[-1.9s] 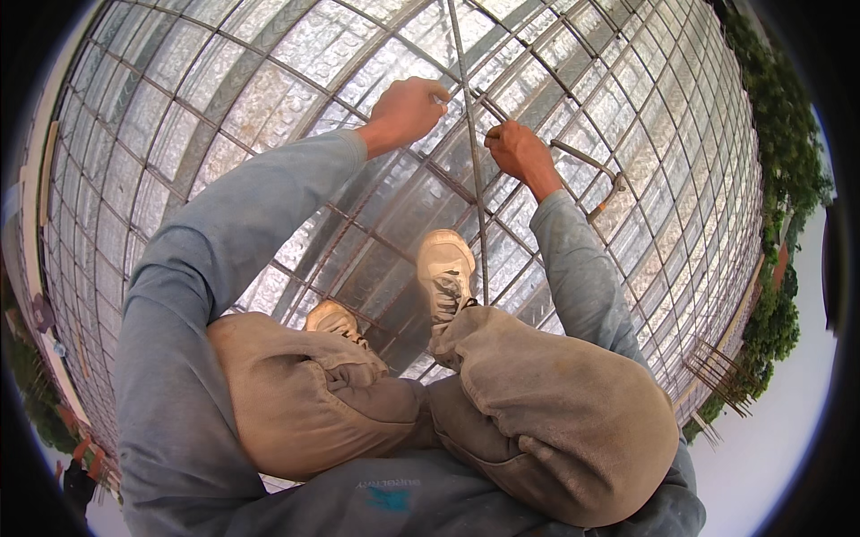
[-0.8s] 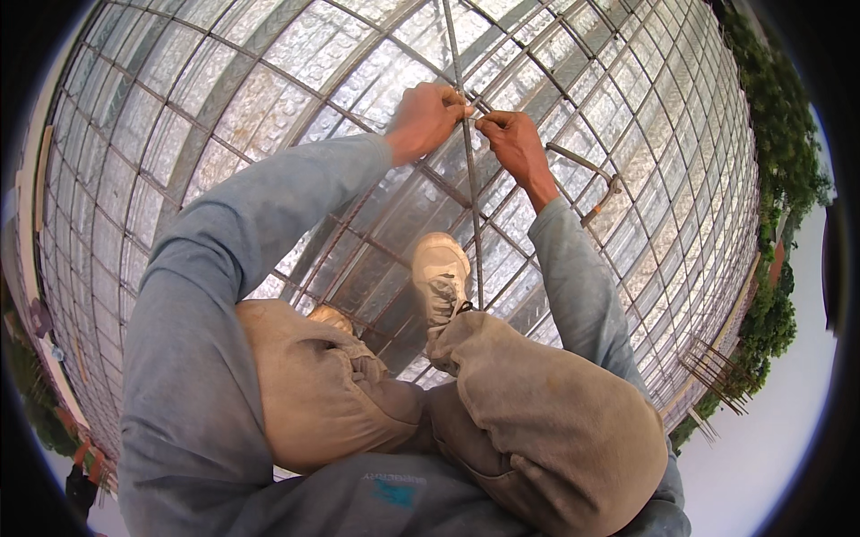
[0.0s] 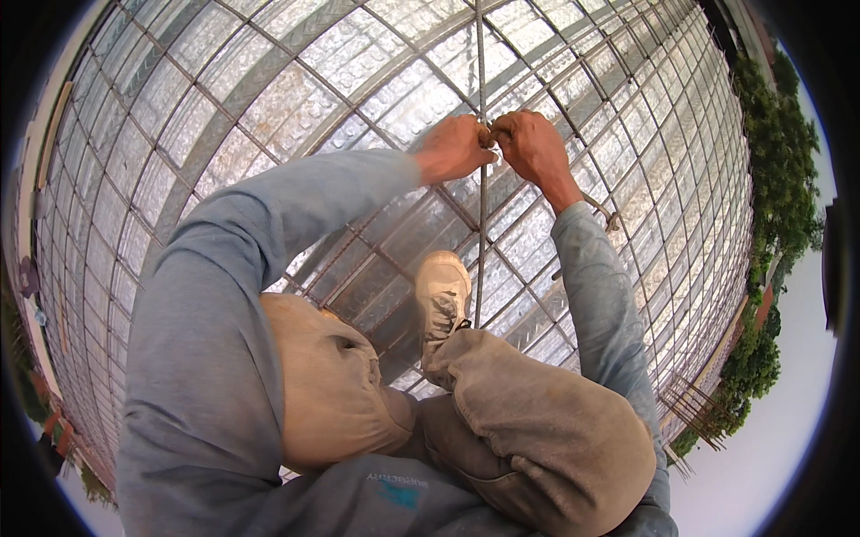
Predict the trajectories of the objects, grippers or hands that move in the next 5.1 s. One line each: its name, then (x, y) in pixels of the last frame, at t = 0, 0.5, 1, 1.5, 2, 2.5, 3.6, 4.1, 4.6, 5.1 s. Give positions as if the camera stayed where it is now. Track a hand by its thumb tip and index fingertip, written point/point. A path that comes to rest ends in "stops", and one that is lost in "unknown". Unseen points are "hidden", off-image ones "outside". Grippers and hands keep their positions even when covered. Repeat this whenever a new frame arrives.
steel pincers with orange-marked handles: (601, 215) (601, 215) (601, 215) (599, 226) (658, 220) (745, 166) (528, 129) (519, 132) (525, 139) (528, 149)
thin tie wire: (489, 136) (506, 135) (488, 154) (483, 120) (483, 120) (483, 120) (496, 132) (492, 134) (497, 140) (486, 141)
left hand: (491, 157)/(486, 147) (501, 148)/(485, 123) (499, 152)/(488, 140) (348, 125)/(332, 118) (260, 232)/(244, 222) (266, 219)/(250, 216) stops
right hand: (496, 133)/(498, 137) (515, 133)/(517, 133) (486, 162)/(481, 169) (590, 237)/(597, 245) (648, 223)/(649, 219) (763, 151)/(747, 122) (576, 136)/(572, 125) (564, 137)/(567, 133) (566, 140)/(569, 139) (560, 168)/(553, 140)

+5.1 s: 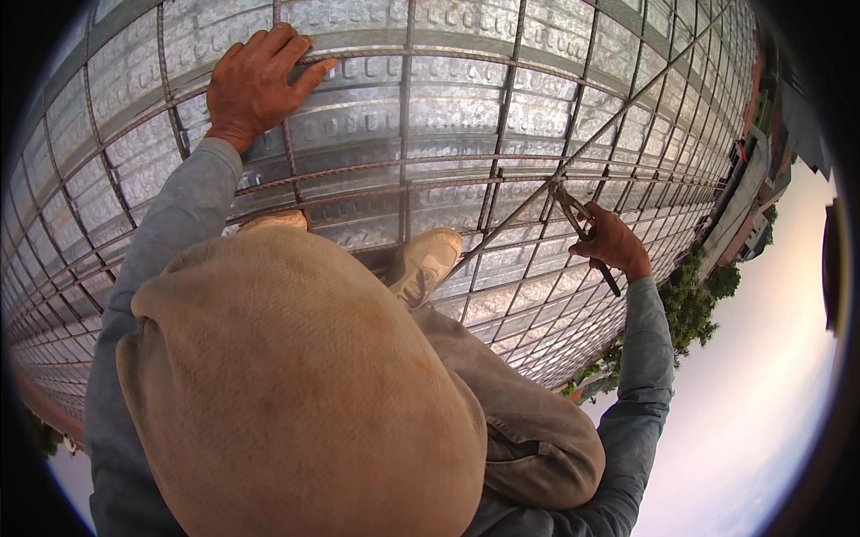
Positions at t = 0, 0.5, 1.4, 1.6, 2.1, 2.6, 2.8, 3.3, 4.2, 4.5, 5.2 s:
steel pincers with orange-marked handles: (580, 222) (594, 202) (572, 231) (584, 220) (589, 217) (589, 222) (594, 220) (586, 228) (584, 228) (588, 225) (569, 233)
right hand: (576, 243)/(586, 221) (606, 214)/(619, 188) (563, 263)/(572, 250) (596, 253)/(609, 227) (610, 244)/(619, 240) (606, 257)/(620, 228) (618, 251)/(626, 227) (614, 246)/(605, 260) (615, 248)/(604, 251) (605, 265)/(607, 230) (586, 265)/(565, 269)

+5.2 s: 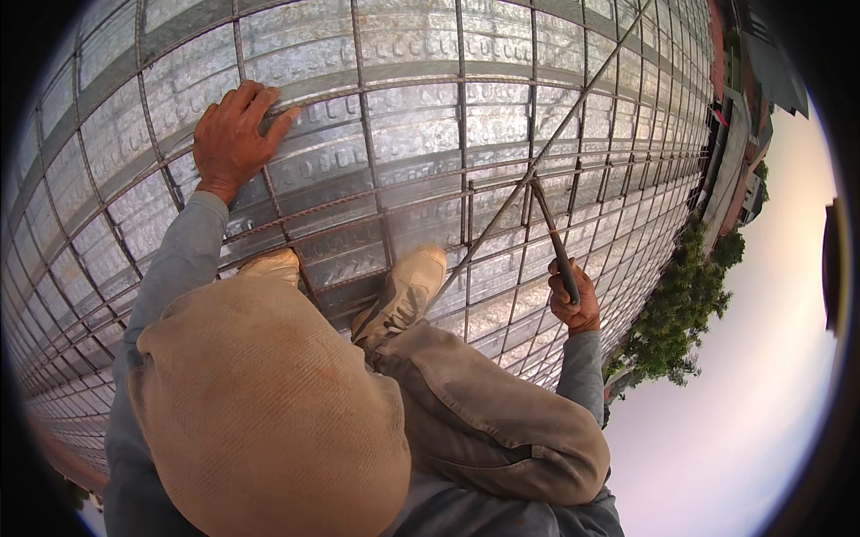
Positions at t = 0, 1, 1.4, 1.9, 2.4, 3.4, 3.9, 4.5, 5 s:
steel pincers with orange-marked handles: (552, 231) (448, 218) (412, 198) (431, 159) stops
thin tie wire: hidden (419, 160) (377, 131) (411, 212) (404, 229) (421, 220) (423, 209) (419, 208) (416, 203)
left hand: (291, 111)/(274, 93) (405, 167)/(401, 171) (378, 116)/(382, 126) (406, 216)/(402, 218) (391, 228)/(397, 219) (407, 218)/(411, 199) (415, 204)/(413, 193) (408, 190)/(414, 207) (410, 195)/(409, 184)
right hand: (574, 259)/(553, 267) (474, 279)/(458, 254) (447, 267)/(437, 239) (415, 231)/(416, 208) (410, 237)/(407, 240) (439, 226)/(420, 236) (444, 220)/(424, 231) (437, 219)/(437, 217) (421, 222)/(413, 217)

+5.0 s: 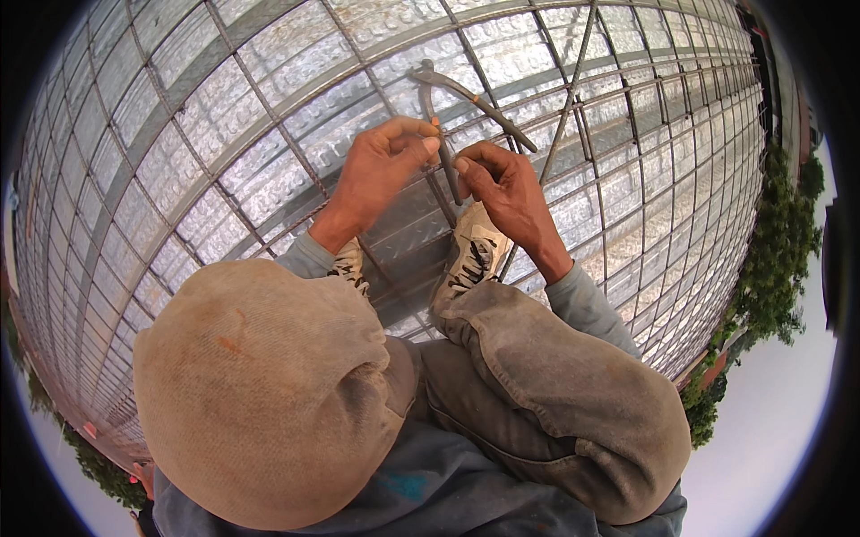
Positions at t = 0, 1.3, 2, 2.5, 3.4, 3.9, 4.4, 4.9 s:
thin tie wire: (447, 150) (450, 164) (446, 162) (460, 172) (438, 158) (442, 166) (465, 158) (435, 171)
left hand: (436, 142)/(437, 135) (447, 156)/(443, 149) (436, 171)/(441, 179) (448, 188)/(451, 185) (435, 140)/(433, 142) (438, 151)/(438, 155) (444, 169)/(449, 178) (421, 171)/(424, 180)
right hand: (457, 167)/(453, 167) (449, 180)/(450, 173) (459, 171)/(453, 159) (474, 178)/(471, 171) (464, 174)/(449, 168) (442, 182)/(445, 184) (491, 165)/(490, 153) (509, 175)/(519, 145)

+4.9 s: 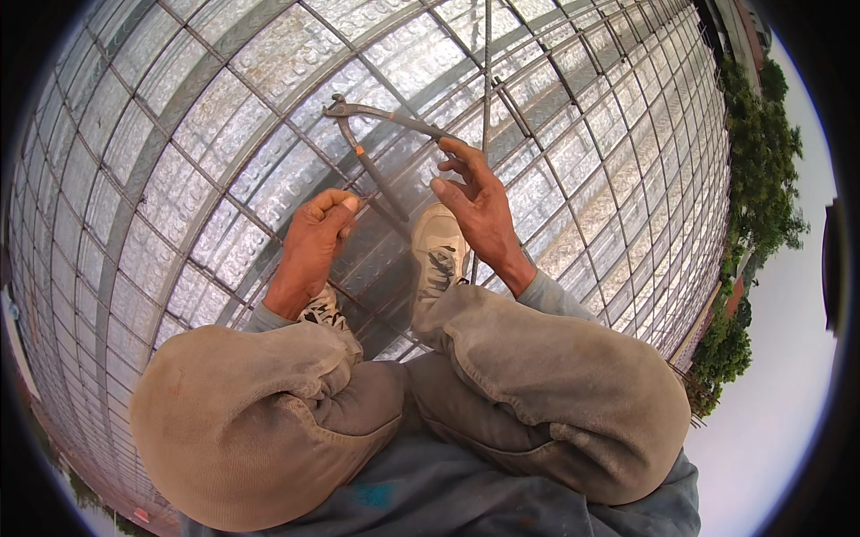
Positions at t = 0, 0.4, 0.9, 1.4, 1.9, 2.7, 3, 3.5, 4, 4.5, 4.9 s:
thin tie wire: (370, 197) (394, 201) (382, 180) (446, 65) outside outside outside outside outside stops
left hand: (356, 201)/(362, 209) (391, 204)/(391, 206) (371, 176)/(369, 189) (353, 78)/(343, 105) outside outside outside outside outside outside outside
right hand: (435, 180)/(440, 147) (427, 173)/(398, 183) (398, 193)/(392, 195) (511, 66)/(497, 67) (497, 6)/(492, 8) outside/(487, 5) outside/(487, 1) (490, 5)/(491, 15) outside outside outside

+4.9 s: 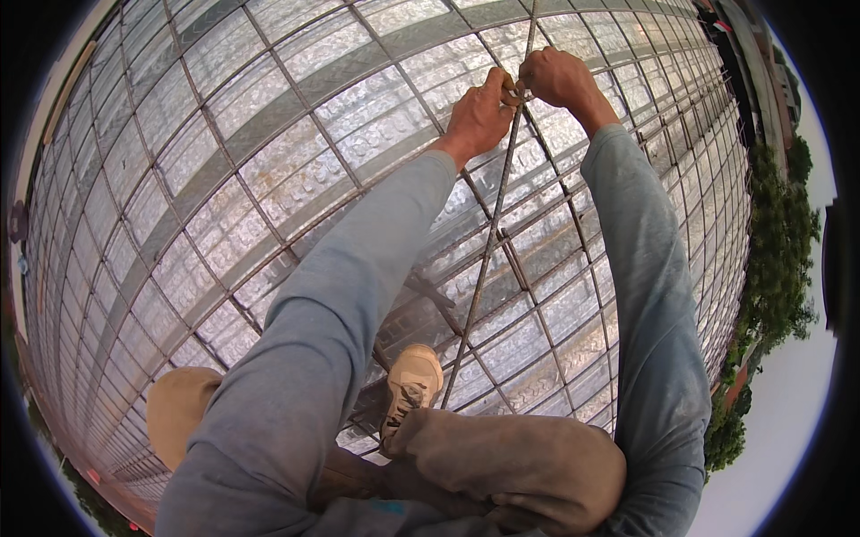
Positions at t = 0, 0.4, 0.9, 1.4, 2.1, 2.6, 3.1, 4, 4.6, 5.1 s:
steel pincers with orange-marked handles: (425, 286) (425, 286) (425, 286) (366, 302) (364, 378) (756, 352) outside (579, 110) (576, 95) (561, 110)
thin tie wire: (520, 91) (515, 109) (515, 96) (526, 106) hidden hidden hidden (536, 128) (526, 119) (525, 125)
left hand: (510, 106)/(509, 86) (502, 108)/(503, 89) (507, 95)/(507, 88) (324, 105)/(321, 102) (191, 270)/(194, 260) (171, 279)/(163, 259) (176, 286)/(164, 266) (182, 293)/(166, 277) (178, 320)/(164, 303) (177, 316)/(166, 301)
right hand: (528, 74)/(531, 77) (521, 114)/(530, 132) (416, 281)/(425, 259) (402, 299)/(413, 293) (373, 389)/(364, 355) (580, 317)/(673, 159) unknown

